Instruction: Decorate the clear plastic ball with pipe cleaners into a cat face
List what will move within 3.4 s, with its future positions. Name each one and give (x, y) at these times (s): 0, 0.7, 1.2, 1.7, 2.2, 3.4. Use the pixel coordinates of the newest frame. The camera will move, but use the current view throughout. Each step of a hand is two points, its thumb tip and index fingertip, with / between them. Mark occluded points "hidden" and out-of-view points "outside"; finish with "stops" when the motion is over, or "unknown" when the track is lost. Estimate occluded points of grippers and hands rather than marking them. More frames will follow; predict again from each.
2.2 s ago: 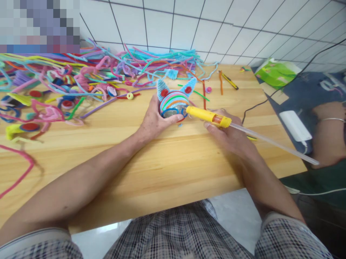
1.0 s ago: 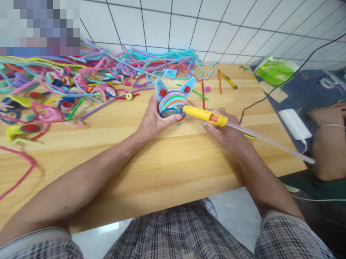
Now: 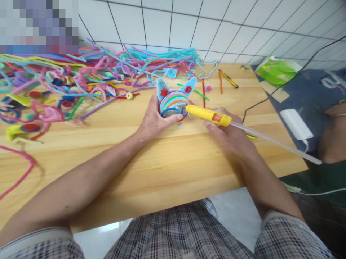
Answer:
yellow hot glue gun: (212, 117) (214, 116) (222, 111) (253, 101) (249, 103) (249, 103)
right hand: (206, 122)/(209, 125) (206, 122)/(207, 123) (209, 118)/(210, 118) (242, 106)/(243, 108) (238, 119)/(243, 118) (188, 116)/(193, 115)

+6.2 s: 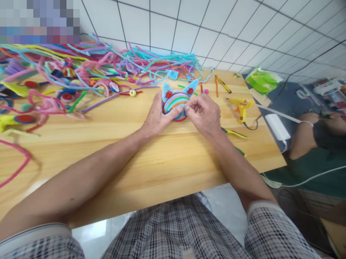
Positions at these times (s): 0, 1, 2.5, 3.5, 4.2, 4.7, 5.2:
yellow hot glue gun: (242, 106) (242, 106) (242, 106) (242, 106) (242, 106) (241, 106) (234, 107)
left hand: (181, 109)/(171, 93) (181, 110)/(171, 94) (180, 110)/(171, 95) (180, 110)/(169, 95) (182, 120)/(167, 93) stops
right hand: (184, 107)/(187, 110) (179, 106)/(186, 108) (179, 105)/(185, 107) (178, 107)/(185, 108) (211, 100)/(215, 102) (236, 118)/(244, 113) unknown

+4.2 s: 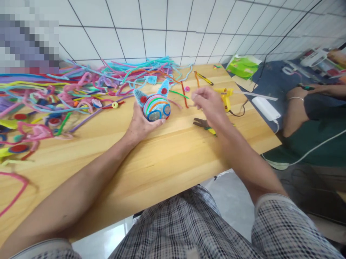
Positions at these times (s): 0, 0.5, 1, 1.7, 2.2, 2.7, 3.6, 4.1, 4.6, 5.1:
striped pipe cleaner cat-face ball: (157, 108) (156, 109) (157, 107) (156, 106) (157, 109) (158, 108) (159, 109) (159, 111) (159, 114) (141, 99)
yellow hot glue gun: (228, 96) (223, 95) (215, 98) (198, 105) (212, 98) (222, 93) stops
left hand: (165, 121)/(147, 99) (166, 120)/(147, 101) (166, 119)/(148, 100) (165, 118)/(146, 101) (166, 120)/(149, 102) (166, 118)/(151, 102) (166, 121)/(150, 103) (166, 123)/(149, 105) (168, 125)/(150, 106) (150, 105)/(131, 94)
right hand: (188, 97)/(193, 97) (221, 108)/(228, 101) unknown

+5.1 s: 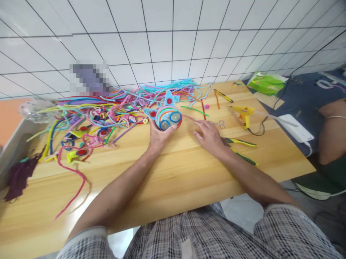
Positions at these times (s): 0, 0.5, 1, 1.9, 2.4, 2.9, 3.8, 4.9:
striped pipe cleaner cat-face ball: (168, 118) (168, 118) (172, 120) (182, 129) (184, 129) stops
pliers with yellow and green handles: (230, 145) (230, 147) (191, 139) (174, 129) stops
left hand: (176, 125)/(160, 113) (175, 122)/(159, 111) (181, 127)/(164, 114) (190, 138)/(175, 123) (189, 138)/(176, 122) (188, 138)/(177, 123) (195, 136)/(186, 120) (158, 111)/(155, 106)
right hand: (195, 131)/(190, 123) (232, 143)/(227, 143) (191, 134)/(193, 135) (190, 136)/(188, 129) (192, 136)/(191, 133) (192, 134)/(190, 128) (188, 137)/(190, 124) (201, 132)/(203, 119)

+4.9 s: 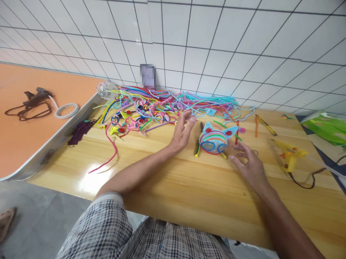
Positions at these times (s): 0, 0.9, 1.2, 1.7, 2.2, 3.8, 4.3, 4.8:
bunch of red, yellow and blue pipe cleaners: (142, 94) (142, 94) (142, 94) (142, 94) (142, 94) (146, 94) (143, 98) (141, 102)
left hand: (193, 118)/(192, 113) (200, 106)/(202, 105) (200, 108)/(202, 107) (200, 105)/(203, 105) (201, 94)/(201, 95) (155, 97)/(159, 91) (149, 104)/(153, 97) (145, 108)/(150, 106)
right hand: (228, 153)/(234, 141) (229, 153)/(229, 148) (229, 153)/(228, 148) (228, 153)/(227, 148) (229, 153)/(227, 147) (227, 154)/(227, 150) stops

